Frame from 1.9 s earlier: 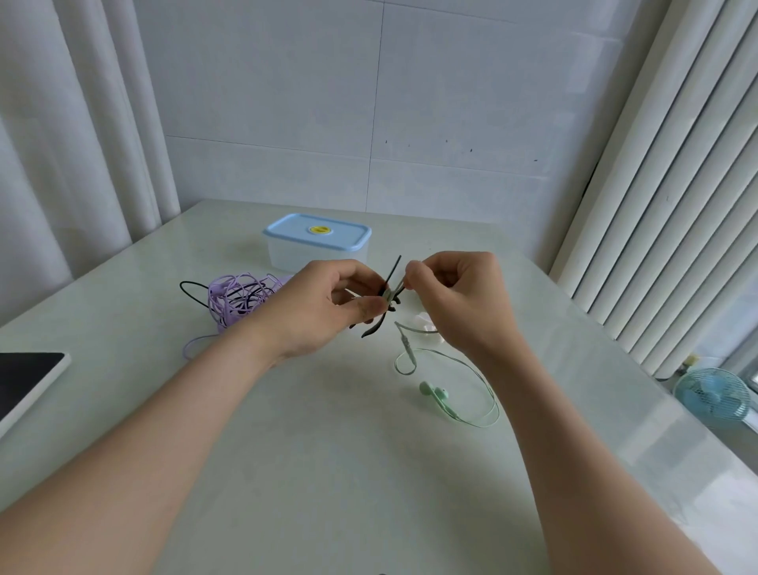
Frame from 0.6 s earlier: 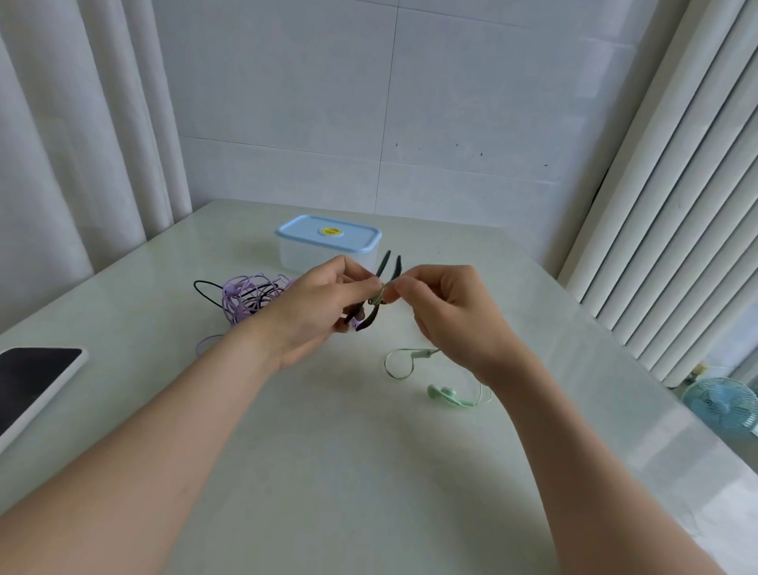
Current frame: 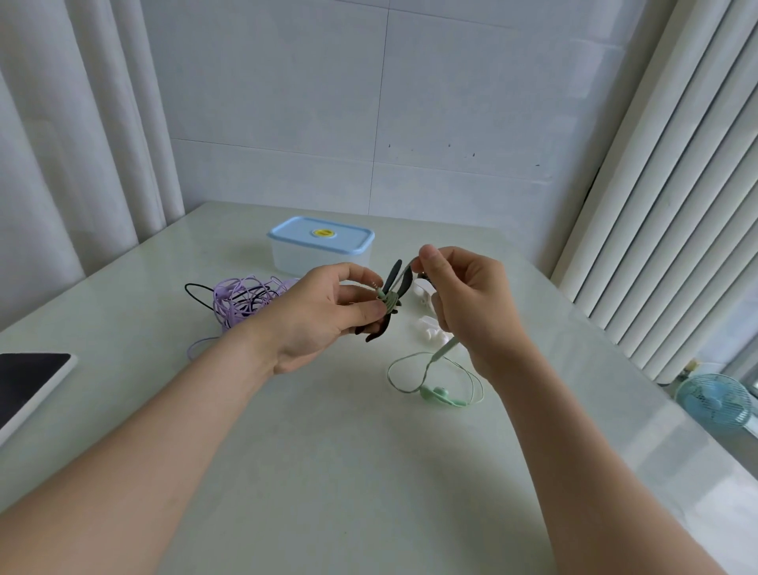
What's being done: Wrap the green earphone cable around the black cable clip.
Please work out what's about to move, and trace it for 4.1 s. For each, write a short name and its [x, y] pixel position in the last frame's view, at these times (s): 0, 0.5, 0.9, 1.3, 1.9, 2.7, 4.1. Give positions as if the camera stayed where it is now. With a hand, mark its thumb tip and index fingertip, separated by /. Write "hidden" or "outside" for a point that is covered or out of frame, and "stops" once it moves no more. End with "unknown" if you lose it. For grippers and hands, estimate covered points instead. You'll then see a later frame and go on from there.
black cable clip: [390, 300] [391, 296] [350, 249] [347, 256] [383, 294] [399, 294] [397, 328]
left hand: [381, 311]/[379, 293] [384, 302]/[396, 293] [358, 243]/[363, 250] [350, 248]/[359, 256] [385, 293]/[416, 299] [394, 294]/[406, 276] [400, 322]/[401, 313]
right hand: [428, 246]/[415, 275] [433, 243]/[423, 271] [422, 268]/[420, 291] [421, 285]/[422, 304] [431, 242]/[423, 269] [429, 272]/[427, 296] [413, 272]/[425, 287]

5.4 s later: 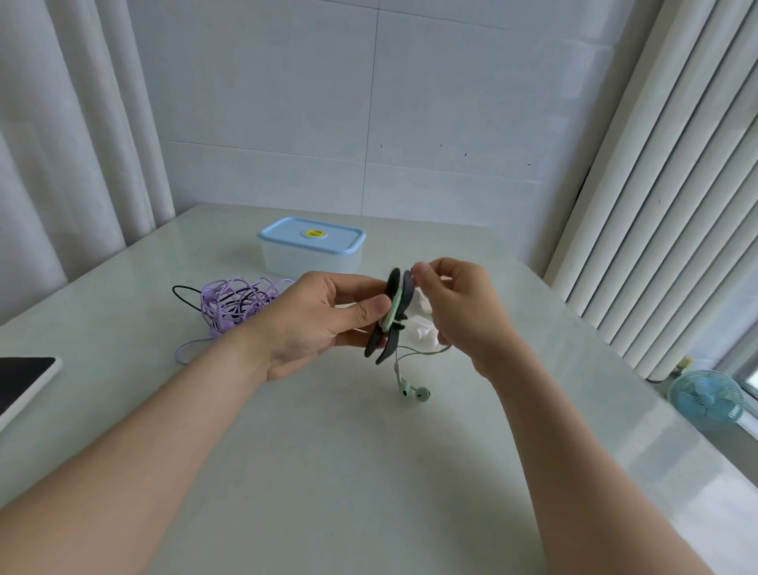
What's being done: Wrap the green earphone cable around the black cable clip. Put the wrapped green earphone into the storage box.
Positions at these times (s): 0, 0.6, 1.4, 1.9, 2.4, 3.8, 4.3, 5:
black cable clip: [392, 315] [341, 288] [353, 262] [362, 295] [384, 309] [358, 293] [379, 294] [322, 251]
green earphones: [406, 353] [391, 331] [354, 261] [371, 295] [385, 309] [371, 283] [379, 304] hidden
left hand: [384, 302]/[403, 296] [338, 267]/[338, 277] [340, 247]/[352, 256] [367, 278]/[359, 278] [383, 296]/[392, 289] [350, 286]/[343, 267] [357, 299]/[363, 284] [292, 286]/[293, 279]
right hand: [418, 267]/[414, 293] [367, 305]/[362, 333] [376, 301]/[376, 337] [388, 288]/[381, 306] [415, 276]/[405, 278] [383, 279]/[370, 276] [375, 319]/[368, 296] [338, 255]/[332, 232]

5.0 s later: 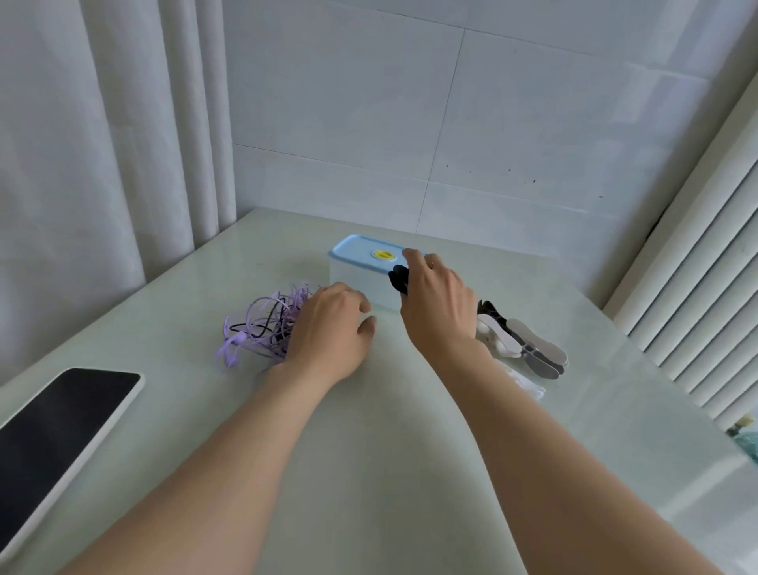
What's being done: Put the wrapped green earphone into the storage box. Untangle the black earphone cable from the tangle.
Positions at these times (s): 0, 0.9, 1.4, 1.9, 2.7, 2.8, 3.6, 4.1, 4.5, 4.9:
black cable clip: [400, 280] [440, 305] [529, 278] [522, 290] [359, 272] [353, 277] stops
green earphones: hidden hidden [526, 282] [523, 294] hidden hidden [351, 292] stops
clear plastic storage box: [371, 282] [393, 317] [401, 304] [386, 295] [386, 298] [385, 298] [388, 282] stops
blue box lid: [378, 255] [401, 283] [486, 248] [470, 309] stops
tangled purple earphones: [268, 328] [268, 328] [268, 328] [268, 328] [268, 328] [268, 328] [251, 332] [239, 335] [296, 342] [371, 356]
black earphones: [267, 330] [267, 330] [267, 330] [267, 330] [267, 330] [267, 330] [250, 329] [239, 328] [238, 331] [369, 354]
left hand: [366, 314]/[366, 306] [388, 313]/[341, 280] [385, 318]/[363, 303] [372, 305]/[351, 292] [333, 286]/[329, 268] [336, 300]/[327, 272] [325, 302]/[331, 291] [302, 276]/[326, 275] [306, 303]/[329, 287] [344, 313]/[375, 303]
right hand: [416, 286]/[412, 261] [431, 299]/[443, 309] [520, 262]/[525, 295] [504, 282]/[508, 309] [366, 273]/[376, 269] [357, 279]/[370, 278] [379, 299]/[367, 286] [344, 342]/[333, 312] [374, 363]/[375, 366] [466, 345]/[491, 366]

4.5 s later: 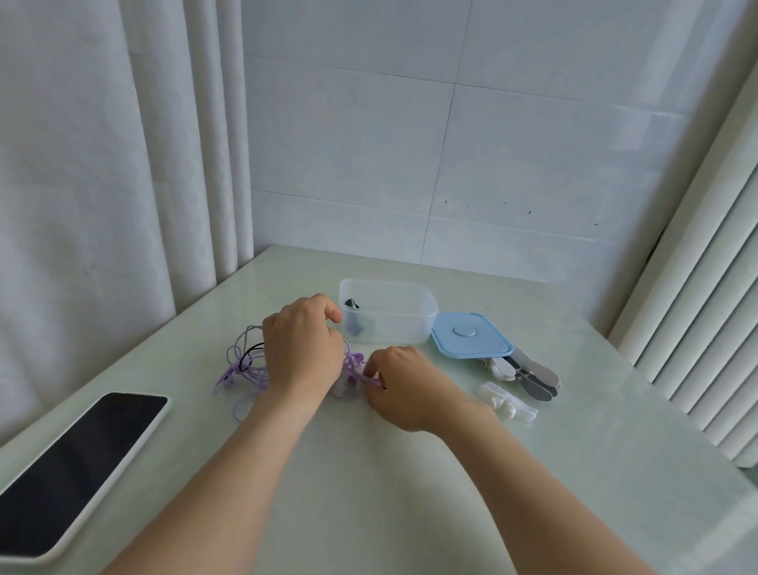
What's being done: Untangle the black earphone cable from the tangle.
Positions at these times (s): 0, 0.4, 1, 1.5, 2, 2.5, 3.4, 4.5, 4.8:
tangled purple earphones: [302, 368] [364, 378] [363, 381] [378, 372] [384, 372] [401, 382] [420, 388] [393, 359] [395, 367]
black earphones: [252, 359] [370, 379] [370, 383] [369, 370] [373, 370] [395, 377] [410, 378] [380, 366] [377, 370]
left hand: [312, 333]/[333, 318] [346, 341]/[374, 331] [353, 339]/[358, 333] [382, 307]/[374, 312] [353, 308]/[364, 327] [356, 323]/[376, 332] [394, 361]/[399, 365] [339, 342]/[334, 322] [351, 343]/[347, 327]
right hand: [374, 387]/[376, 390] [458, 368]/[481, 388] [430, 371]/[423, 338] [423, 380]/[411, 364] [444, 372]/[438, 349] [456, 332]/[445, 336] [493, 345]/[476, 339] [475, 340]/[466, 350] [467, 364]/[453, 341]

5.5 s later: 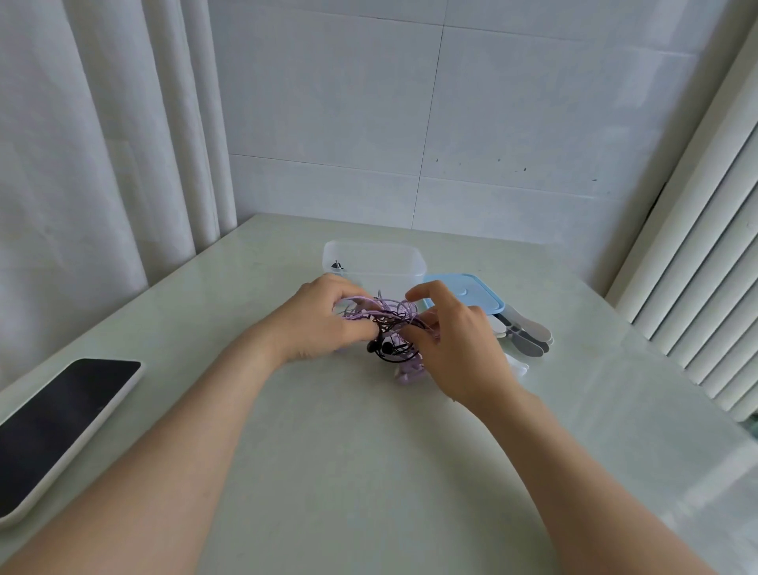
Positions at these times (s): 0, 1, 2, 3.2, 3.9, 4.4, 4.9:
tangled purple earphones: [393, 326] [396, 327] [402, 328] [405, 335] [417, 334] [421, 335] [417, 323]
black earphones: [391, 339] [390, 342] [380, 323] [392, 334] [410, 339] [407, 346] [407, 329]
left hand: [383, 325]/[386, 320] [368, 317]/[367, 327] [349, 283]/[348, 280] [346, 299]/[356, 301] [416, 345]/[385, 335] [415, 320]/[420, 290] [377, 298]/[378, 299]
right hand: [406, 326]/[409, 303] [399, 334]/[420, 314] [434, 314]/[425, 321] [415, 319]/[427, 321] [426, 307]/[423, 305] [453, 311]/[423, 279] [454, 290]/[445, 289]

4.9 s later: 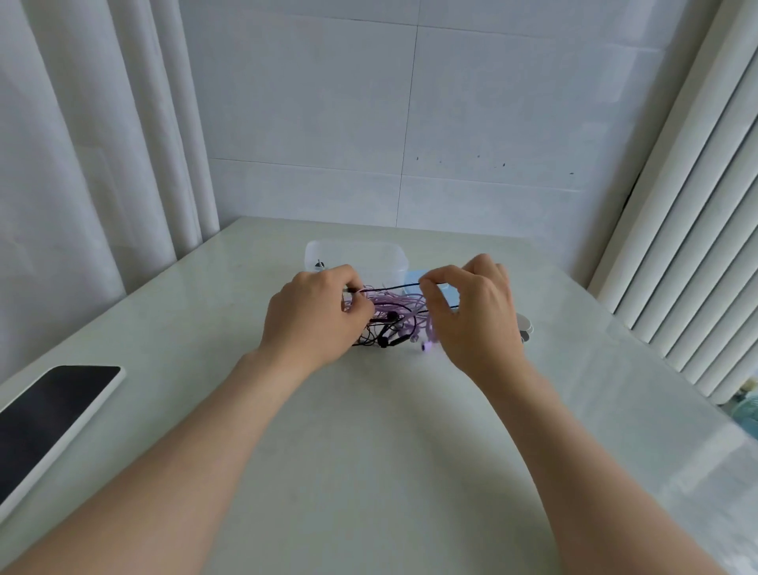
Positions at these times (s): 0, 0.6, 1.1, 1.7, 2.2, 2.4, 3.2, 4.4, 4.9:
tangled purple earphones: [397, 317] [402, 324] [402, 325] [386, 320] [388, 319] [381, 314] [397, 330] [376, 313] [365, 315]
black earphones: [387, 322] [386, 333] [380, 340] [372, 343] [379, 332] [375, 325] [398, 317] [365, 345] [356, 346]
left hand: [357, 293]/[357, 295] [352, 308]/[367, 309] [369, 328]/[372, 331] [344, 327]/[370, 338] [377, 315]/[377, 319] [366, 267]/[368, 279] [402, 323]/[390, 295] [377, 342]/[379, 290] [332, 300]/[331, 310]
right hand: [432, 282]/[424, 282] [486, 282]/[473, 277] [489, 297]/[499, 279] [403, 338]/[394, 336] [393, 331]/[389, 312] [392, 327]/[394, 310] [423, 261]/[416, 271] [448, 290]/[425, 254] [365, 344]/[358, 342]

